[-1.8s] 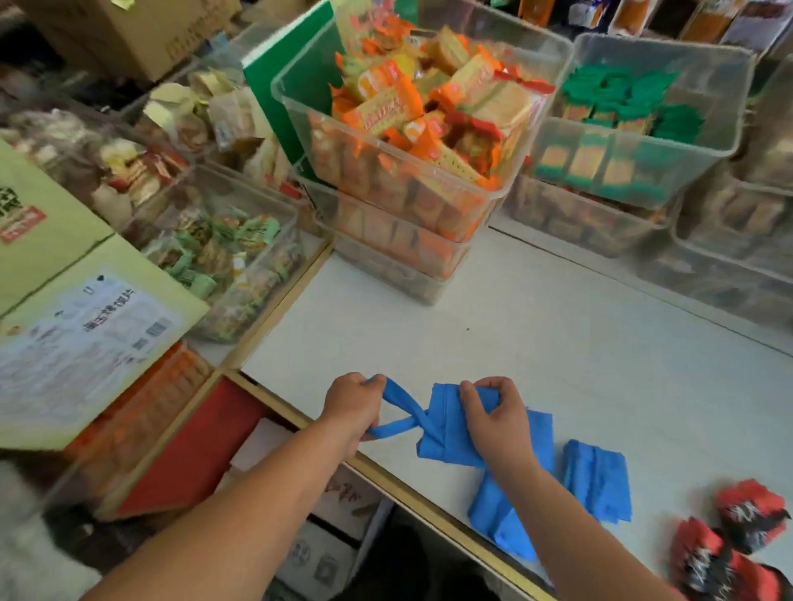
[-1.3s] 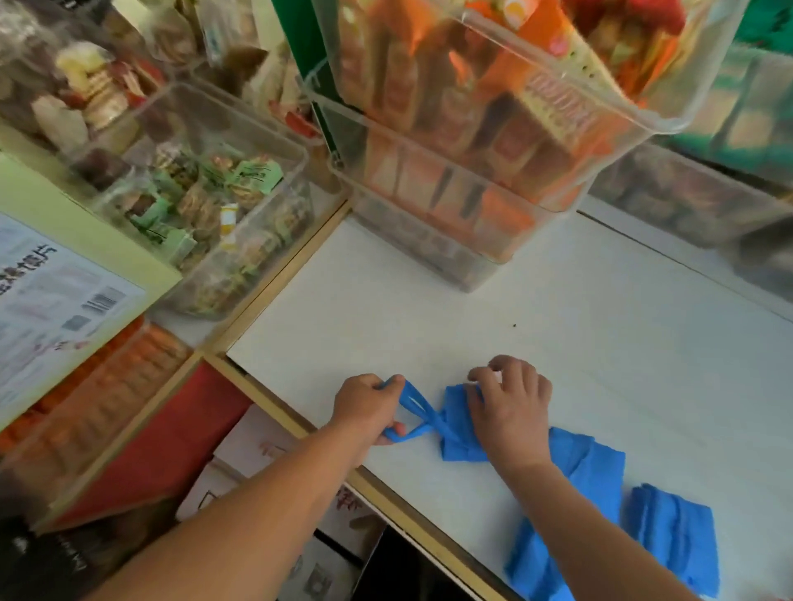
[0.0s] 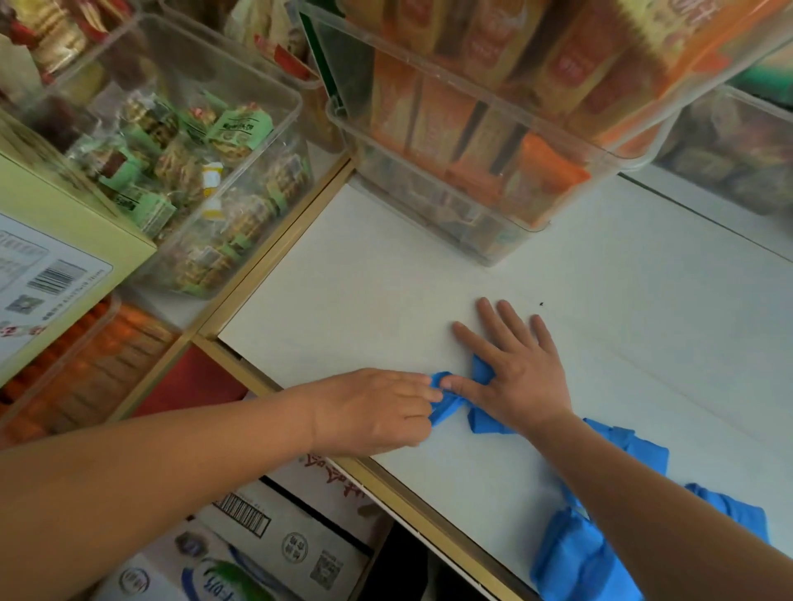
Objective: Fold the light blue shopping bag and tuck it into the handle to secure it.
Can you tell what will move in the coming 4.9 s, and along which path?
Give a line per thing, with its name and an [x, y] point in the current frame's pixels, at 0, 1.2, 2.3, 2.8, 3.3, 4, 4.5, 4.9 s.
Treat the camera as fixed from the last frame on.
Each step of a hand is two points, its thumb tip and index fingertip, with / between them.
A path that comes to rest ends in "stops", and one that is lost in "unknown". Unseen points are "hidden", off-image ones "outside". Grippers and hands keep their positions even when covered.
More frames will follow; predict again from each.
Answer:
light blue shopping bag: [486, 399] [484, 399] [483, 390] [467, 396] [677, 476] hidden hidden hidden
left hand: [420, 418]/[407, 424] [426, 369]/[408, 380] [408, 311]/[395, 334] [407, 350]/[413, 369] [586, 375]/[582, 400] unknown
right hand: [446, 375]/[459, 323] [450, 371]/[459, 326] [467, 350]/[535, 316] [474, 351]/[490, 349] [710, 457]/[658, 435] unknown

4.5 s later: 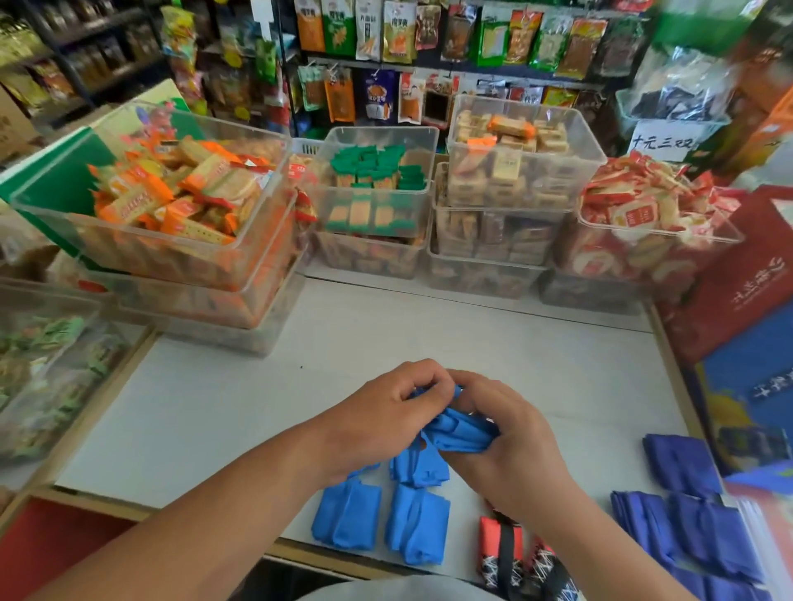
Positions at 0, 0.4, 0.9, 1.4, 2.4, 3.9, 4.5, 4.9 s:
light blue shopping bag: [456, 427] [462, 409] [468, 424] [474, 436] [499, 427] [476, 435] [467, 425] [465, 426]
left hand: [452, 380]/[458, 405] [427, 414]/[423, 389] [439, 417]/[424, 407] [450, 448]/[444, 450] [453, 400]/[459, 405] [442, 409]/[445, 419] [434, 412]/[435, 423] [438, 417]/[446, 414]
right hand: [445, 438]/[457, 422] [445, 421]/[467, 401] [462, 418]/[469, 402] [466, 409]/[479, 408] [472, 448]/[481, 403] [456, 429]/[455, 414] [445, 443]/[447, 407] [448, 435]/[443, 409]

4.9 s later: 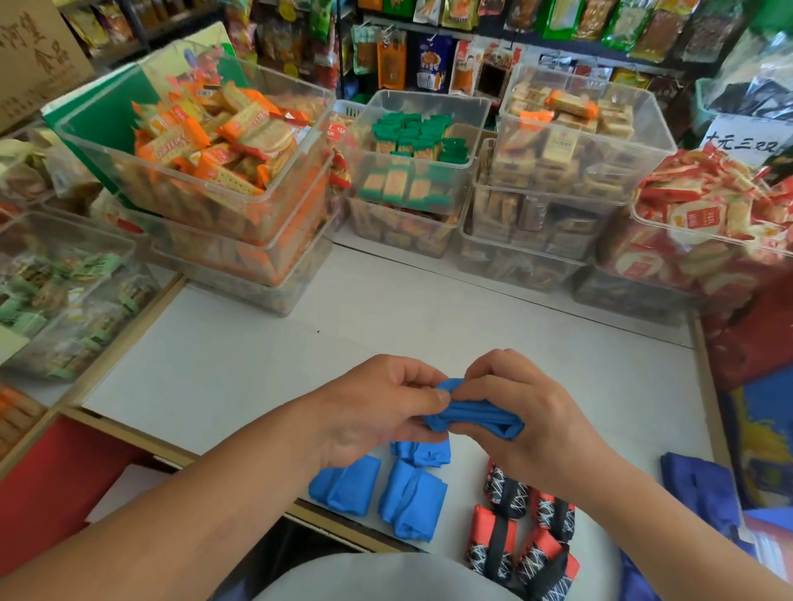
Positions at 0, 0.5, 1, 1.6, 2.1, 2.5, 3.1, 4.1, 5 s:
light blue shopping bag: [475, 413] [478, 417] [476, 406] [457, 413] [394, 405] [336, 404] [323, 420] [280, 457] [283, 452]
left hand: [448, 399]/[456, 397] [455, 409]/[449, 422] [433, 385]/[428, 398] [423, 380]/[428, 404] [369, 373]/[373, 351] [326, 366]/[327, 343] [306, 413]/[307, 395] [324, 462]/[330, 415] [483, 468]/[489, 434]
right hand: [456, 419]/[454, 392] [466, 420]/[465, 405] [464, 434]/[469, 392] [450, 406]/[447, 392] [404, 376]/[400, 377] [347, 373]/[342, 380] [317, 434]/[318, 430] [385, 460]/[410, 435] [536, 496]/[536, 485]

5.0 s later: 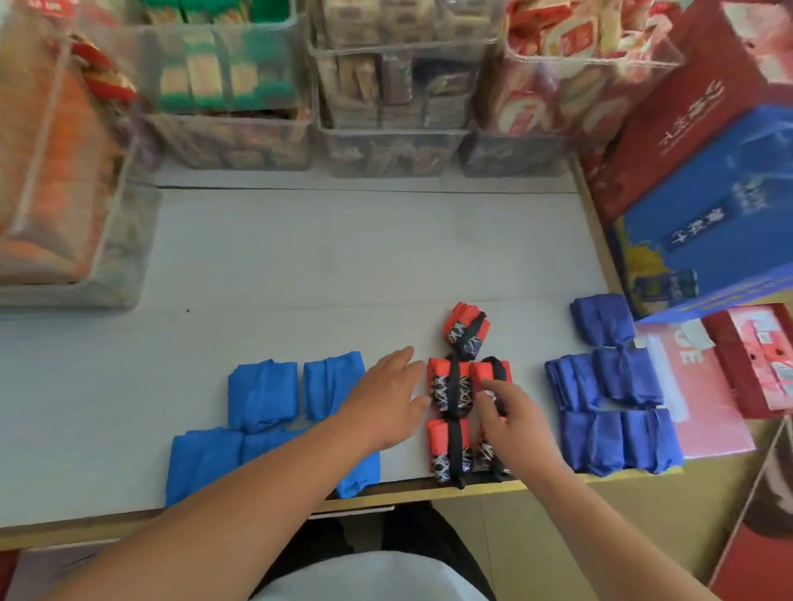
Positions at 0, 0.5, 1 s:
left hand: [426, 391]/[422, 353] [484, 347]/[474, 316] [467, 387]/[451, 349]
right hand: [481, 395]/[478, 382] [523, 377]/[517, 357] [504, 408]/[508, 365]

